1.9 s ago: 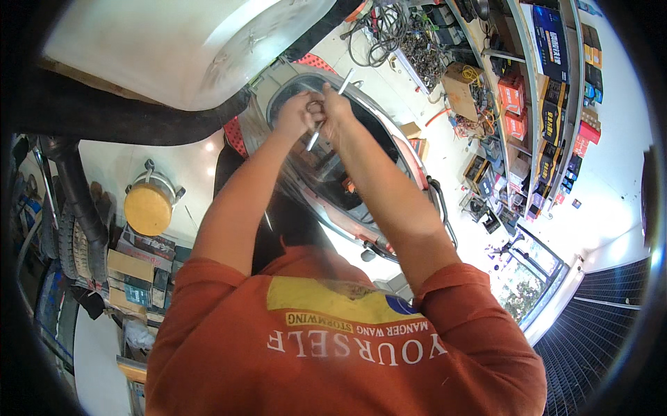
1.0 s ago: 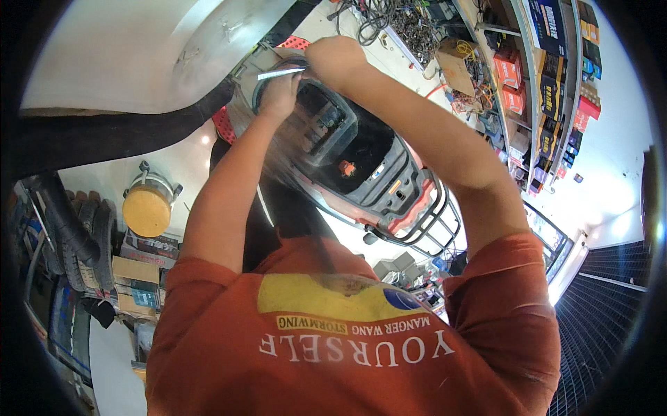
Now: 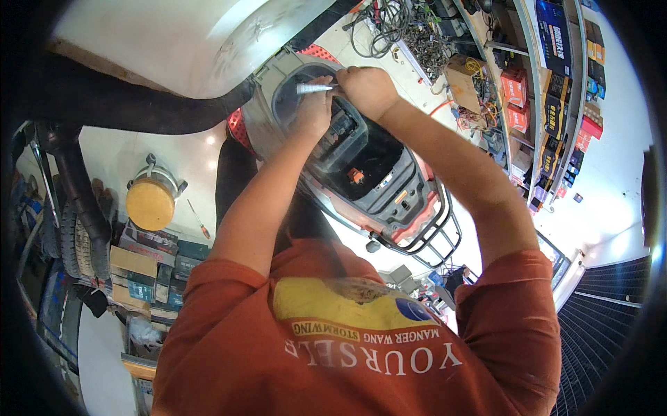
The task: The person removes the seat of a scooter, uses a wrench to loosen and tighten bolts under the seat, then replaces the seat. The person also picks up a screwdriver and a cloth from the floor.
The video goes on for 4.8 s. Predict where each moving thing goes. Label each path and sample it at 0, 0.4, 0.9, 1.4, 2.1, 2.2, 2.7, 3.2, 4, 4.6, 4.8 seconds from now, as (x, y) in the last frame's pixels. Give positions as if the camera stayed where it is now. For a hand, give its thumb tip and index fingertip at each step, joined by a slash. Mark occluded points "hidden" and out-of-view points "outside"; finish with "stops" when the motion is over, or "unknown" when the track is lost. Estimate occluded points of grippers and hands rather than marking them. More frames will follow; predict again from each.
metal T-handle socket wrench: (333, 88) (333, 92) (323, 97) (338, 91) (315, 84) (331, 93) (323, 102) (334, 98) (334, 92) stops
left hand: (329, 91)/(327, 80) (336, 113)/(322, 82) (323, 109)/(321, 124) (313, 107)/(311, 86) (318, 92)/(318, 84) (321, 90)/(324, 81) (317, 91)/(319, 80) (321, 95)/(325, 87) (311, 96)/(314, 85) (313, 118)/(307, 108) (329, 117)/(315, 96)
right hand: (340, 86)/(345, 82) (333, 78)/(343, 89) (337, 91)/(336, 80) (340, 77)/(331, 89) (325, 90)/(332, 90) (326, 82)/(330, 89) (328, 98)/(331, 87) (338, 90)/(345, 92) (333, 88)/(341, 79) (329, 77)/(334, 91) (326, 84)/(336, 97)

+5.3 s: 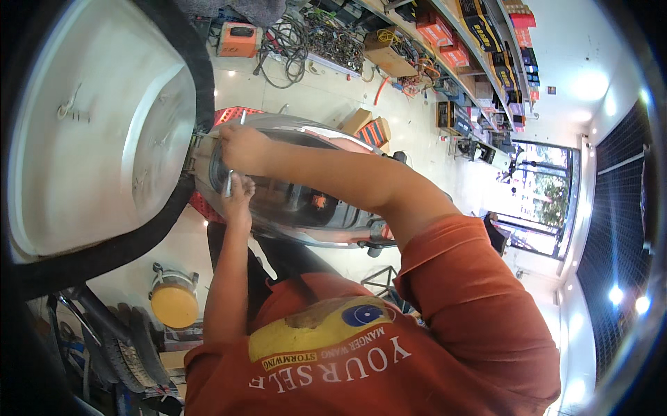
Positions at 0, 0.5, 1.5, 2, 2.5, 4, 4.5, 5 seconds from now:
metal T-handle socket wrench: (231, 166) (240, 148) (251, 153) (229, 171) (240, 154) (247, 153) (251, 161) (246, 148)
left hand: (228, 172)/(240, 176) (232, 138)/(228, 140) (242, 161)/(243, 149) (235, 160)/(235, 151) (236, 155)/(233, 148) (244, 153)/(243, 146) (244, 158)/(246, 150) (248, 163)/(241, 158)
right hand: (235, 161)/(234, 153) (235, 153)/(239, 166) (245, 150)/(246, 162) (234, 160)/(236, 154) (243, 155)/(249, 152) (251, 161)/(258, 143) (247, 147)/(253, 152) (251, 156)/(257, 153)

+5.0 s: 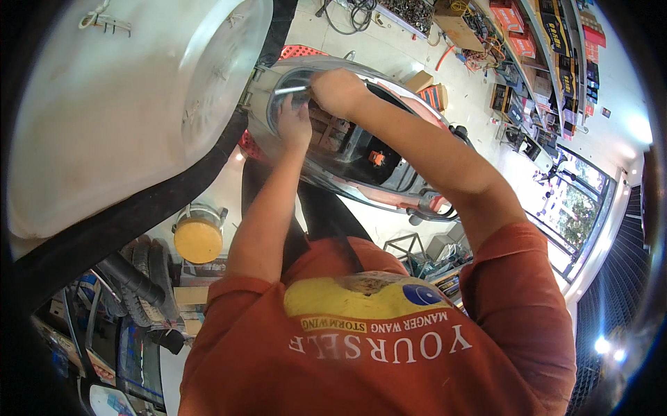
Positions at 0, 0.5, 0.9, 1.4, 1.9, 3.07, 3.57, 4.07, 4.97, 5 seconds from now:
metal T-handle socket wrench: (307, 88) (305, 71) (308, 86) (320, 108) (312, 106) (314, 106) (300, 113) (304, 133) (297, 118) (299, 119)
left hand: (306, 104)/(298, 98) (303, 128)/(306, 129) unknown
right hand: (316, 99)/(322, 96) (298, 80)/(316, 86) (324, 101)/(323, 95) (325, 125)/(326, 119) (320, 125)/(321, 119) (320, 124)/(321, 118) (295, 103)/(291, 107) (301, 140)/(302, 124) (304, 131)/(311, 117) (305, 127)/(310, 110)

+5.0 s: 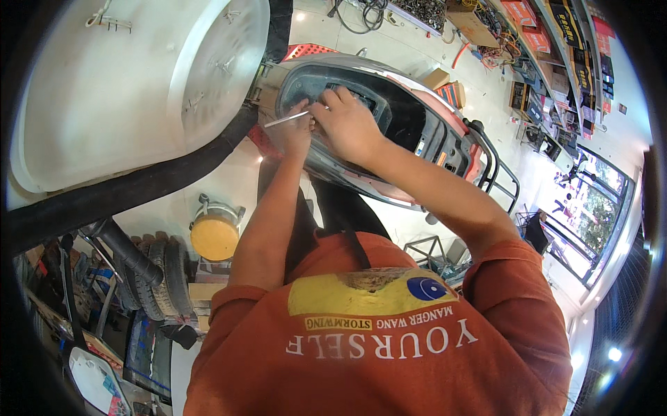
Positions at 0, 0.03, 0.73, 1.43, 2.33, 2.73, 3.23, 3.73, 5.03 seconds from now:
metal T-handle socket wrench: (308, 112) (310, 113) (312, 109) (312, 111) (315, 111) (306, 126) (306, 110) (303, 114) (304, 118)
left hand: (309, 111)/(305, 101) (309, 111)/(305, 101) (307, 108)/(306, 98) (310, 107)/(306, 98) (307, 112)/(304, 104) (305, 116)/(304, 107) (303, 119)/(303, 114) (296, 111)/(288, 99) (302, 122)/(290, 109)
right hand: (313, 122)/(320, 109) (313, 119)/(318, 102) (330, 127)/(322, 95) (315, 130)/(306, 99) (312, 110)/(313, 105) (315, 120)/(313, 114) (315, 117)/(316, 113) (305, 114)/(298, 116) (308, 115)/(303, 108)

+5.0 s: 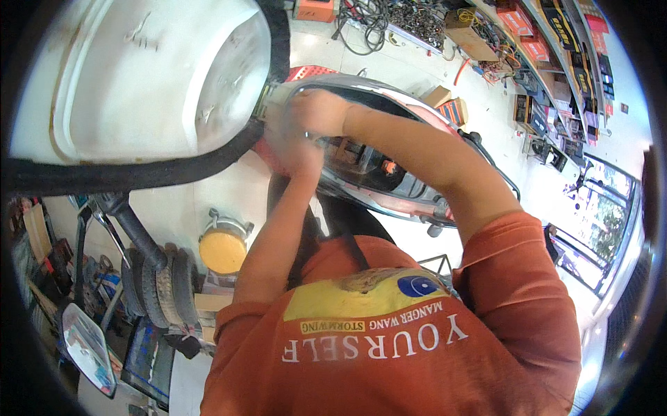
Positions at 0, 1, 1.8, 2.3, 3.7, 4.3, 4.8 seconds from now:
metal T-handle socket wrench: (306, 133) (287, 130) (290, 119) (277, 125) (430, 273) (421, 285) (420, 305)
black scooter seat with white underside: (151, 83) (151, 83) (151, 83) (151, 83) (392, 134) (434, 176) (389, 143)
left hand: (306, 138)/(295, 125) (293, 140)/(288, 133) (285, 136)/(285, 127) (266, 171)/(260, 161) (318, 223)/(301, 184) (479, 203)/(495, 168) (450, 182)/(464, 163)
right hand: (309, 129)/(306, 124) (297, 126)/(297, 123) (292, 127)/(294, 123) (295, 122)/(295, 120) (429, 276)/(430, 275) (420, 288)/(420, 289) (418, 307)/(418, 309)

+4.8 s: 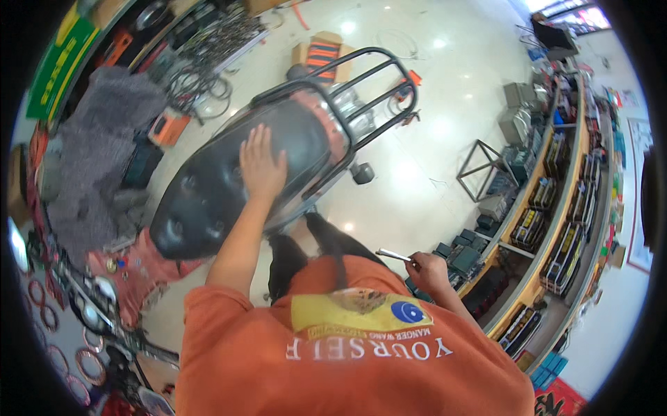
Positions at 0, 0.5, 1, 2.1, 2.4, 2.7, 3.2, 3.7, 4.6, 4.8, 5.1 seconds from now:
metal T-handle socket wrench: (410, 261) (380, 232) (362, 230) (379, 268) (393, 266) (399, 279) (370, 327) (363, 311) (387, 292) (396, 274) (388, 250)
black scooter seat with white underside: (240, 177) (236, 181) (236, 181) (236, 181) (236, 181) (236, 181) (236, 181) (236, 181) (238, 180) (174, 196) (113, 269)
left hand: (286, 151)/(270, 128) (226, 259)/(216, 254) (175, 348)/(173, 343) (149, 345)/(144, 346) (147, 354)/(135, 361) (135, 312)/(119, 310) (162, 294)/(148, 285) (177, 290)/(170, 282) (315, 159)/(310, 149) (234, 198)/(220, 196) (76, 296)/(70, 299)
right hand: (407, 266)/(413, 266) (384, 231)/(386, 232) (357, 211)/(366, 229) (377, 261)/(383, 268) (393, 259)/(399, 273) (402, 276)/(402, 288) (379, 329)/(372, 335) (367, 310)/(364, 319) (393, 292)/(391, 301) (401, 271)/(399, 281) (391, 246)/(391, 255)

